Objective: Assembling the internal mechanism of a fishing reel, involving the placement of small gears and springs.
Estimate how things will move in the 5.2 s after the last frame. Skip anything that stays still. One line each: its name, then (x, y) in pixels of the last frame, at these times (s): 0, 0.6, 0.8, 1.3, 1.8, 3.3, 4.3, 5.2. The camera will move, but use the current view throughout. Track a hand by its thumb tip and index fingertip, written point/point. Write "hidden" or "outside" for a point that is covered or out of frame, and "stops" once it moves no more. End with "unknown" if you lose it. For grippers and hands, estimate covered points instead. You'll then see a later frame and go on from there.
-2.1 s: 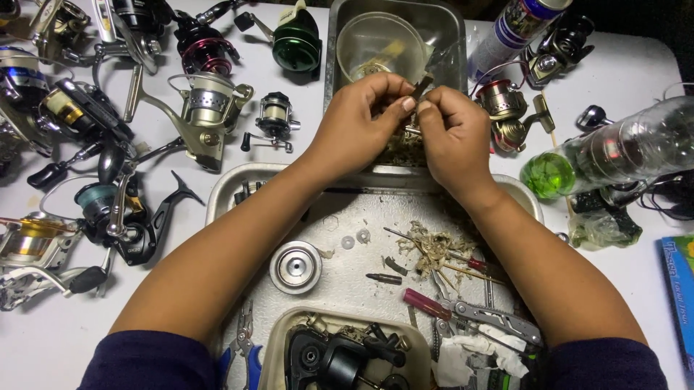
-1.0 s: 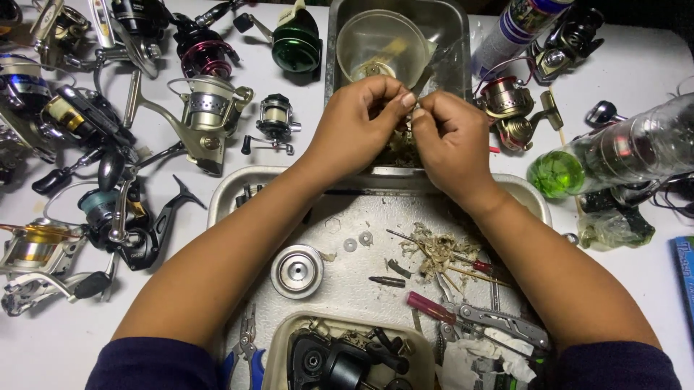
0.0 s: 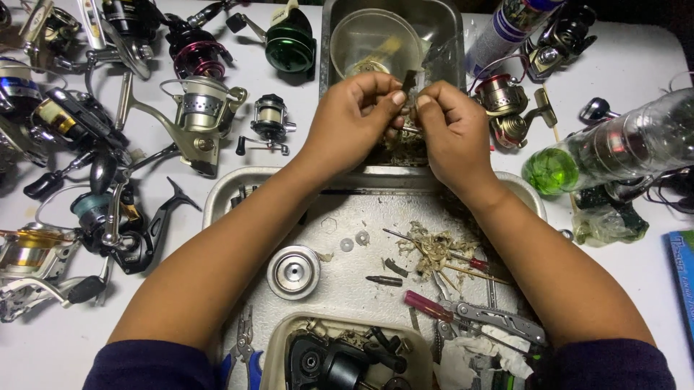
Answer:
left hand: (402, 98)/(406, 96) (401, 89)/(404, 98) (398, 86)/(398, 81) (402, 91)/(398, 94) (402, 97)/(399, 96) (411, 102)/(410, 112) (413, 100)/(416, 107) (403, 98)/(413, 99)
right hand: (423, 99)/(419, 119) (425, 88)/(423, 99) (429, 88)/(428, 99) (415, 93)/(410, 105) (411, 101)/(411, 113) (415, 111)/(418, 131) (419, 110)/(424, 132) (417, 108)/(416, 127)

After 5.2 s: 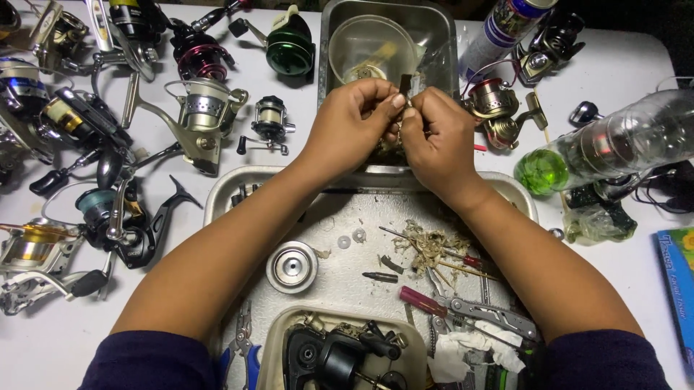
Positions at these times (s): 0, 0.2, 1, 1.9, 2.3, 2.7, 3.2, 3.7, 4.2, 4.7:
right hand: (410, 109)/(409, 127) (417, 107)/(414, 124) (413, 101)/(413, 122) (412, 106)/(420, 129) (416, 105)/(422, 124) (417, 105)/(419, 126) (418, 99)/(412, 115) (419, 100)/(411, 110) (416, 108)/(418, 129) (419, 113)/(425, 134)

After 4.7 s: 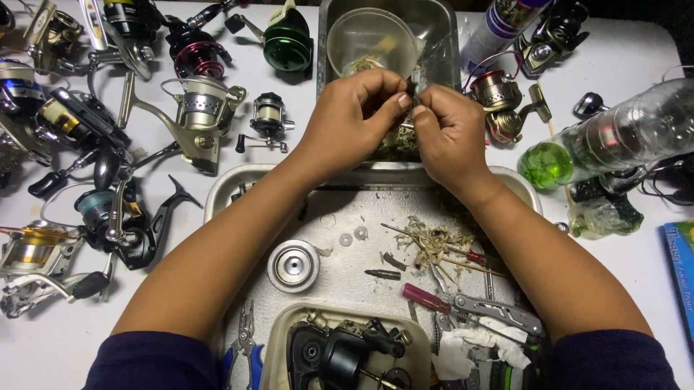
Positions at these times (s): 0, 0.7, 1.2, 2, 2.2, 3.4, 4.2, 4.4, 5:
small dark sandpaper strip: (410, 88) (413, 89) (412, 89) (410, 86) (414, 80) (409, 86) (409, 79) (395, 69) (395, 72)
small metal washer: hidden hidden hidden hidden hidden hidden hidden (402, 85) (419, 81)
left hand: (406, 98)/(407, 102) (407, 102)/(410, 94) (404, 102)/(407, 98) (404, 100)/(401, 105) (406, 96)/(398, 114) (396, 101)/(398, 111) (406, 95)/(405, 97) (395, 84)/(394, 83) (390, 82)/(396, 81)
right hand: (419, 107)/(426, 129) (423, 100)/(427, 120) (418, 103)/(425, 125) (413, 109)/(421, 130) (411, 113)/(423, 135) (422, 102)/(424, 124) (415, 101)/(420, 123) (405, 94)/(405, 90) (431, 79)/(428, 90)

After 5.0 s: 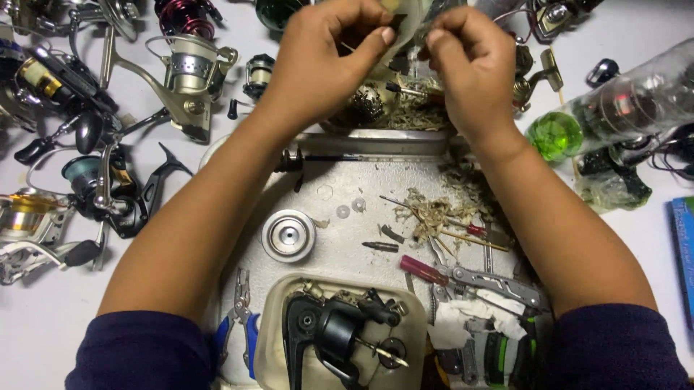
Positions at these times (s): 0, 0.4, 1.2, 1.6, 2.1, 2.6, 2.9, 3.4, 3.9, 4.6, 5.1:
small dark sandpaper strip: (397, 23) hidden hidden (389, 180) stops
small metal washer: (423, 36) (449, 37) (496, 168) (525, 161) (458, 145) hidden hidden hidden hidden hidden hidden
wad of dirty shredded tissue: (429, 217) (429, 217) (429, 217) (430, 203) (439, 134) (422, 117) (429, 109) (413, 120) (423, 120) (431, 122) (419, 131)
left hand: (391, 33)/(398, 32) (386, 128)/(393, 130) (441, 212)/(453, 198) (439, 193)/(425, 185) (435, 146)/(444, 123) (430, 133)/(437, 110) (431, 129)/(444, 84) (419, 115)/(422, 104) (424, 118)/(421, 110) (432, 145)/(450, 111) (422, 163)/(460, 125)
right hand: (436, 33)/(432, 45) (457, 31)/(459, 40) (506, 173)/(497, 161) (539, 163)/(533, 156) (469, 148)/(464, 133) (435, 130)/(440, 107) (446, 123)/(460, 78) (412, 139)/(417, 137) (426, 136)/(426, 138) (444, 130)/(451, 117) (431, 126)/(441, 109)

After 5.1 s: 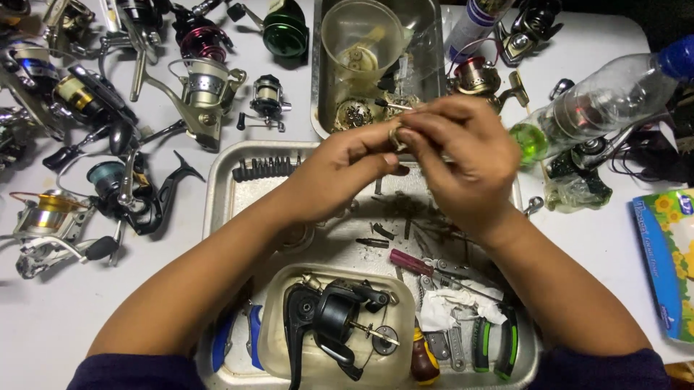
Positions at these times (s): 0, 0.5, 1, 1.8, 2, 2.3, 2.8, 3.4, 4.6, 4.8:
wad of dirty shredded tissue: (398, 136) (416, 126) (433, 116) (393, 145) (431, 125) (404, 130) (380, 149) hidden (375, 132) (367, 144)
left hand: (399, 159)/(429, 128) (381, 183)/(412, 126) (394, 193)/(417, 122) (415, 244)/(424, 157) (413, 262)/(454, 198) (418, 254)/(442, 203) (401, 241)/(428, 191) (368, 222)/(436, 231) (413, 291)/(453, 290) (403, 292)/(447, 277)
right hand: (406, 129)/(413, 116) (430, 108)/(429, 109) (444, 107)/(449, 101) (412, 149)/(404, 130) (442, 120)/(440, 118) (411, 132)/(414, 122) (392, 164)/(382, 153) (429, 200)/(413, 197) (383, 163)/(379, 147) (391, 176)/(375, 158)

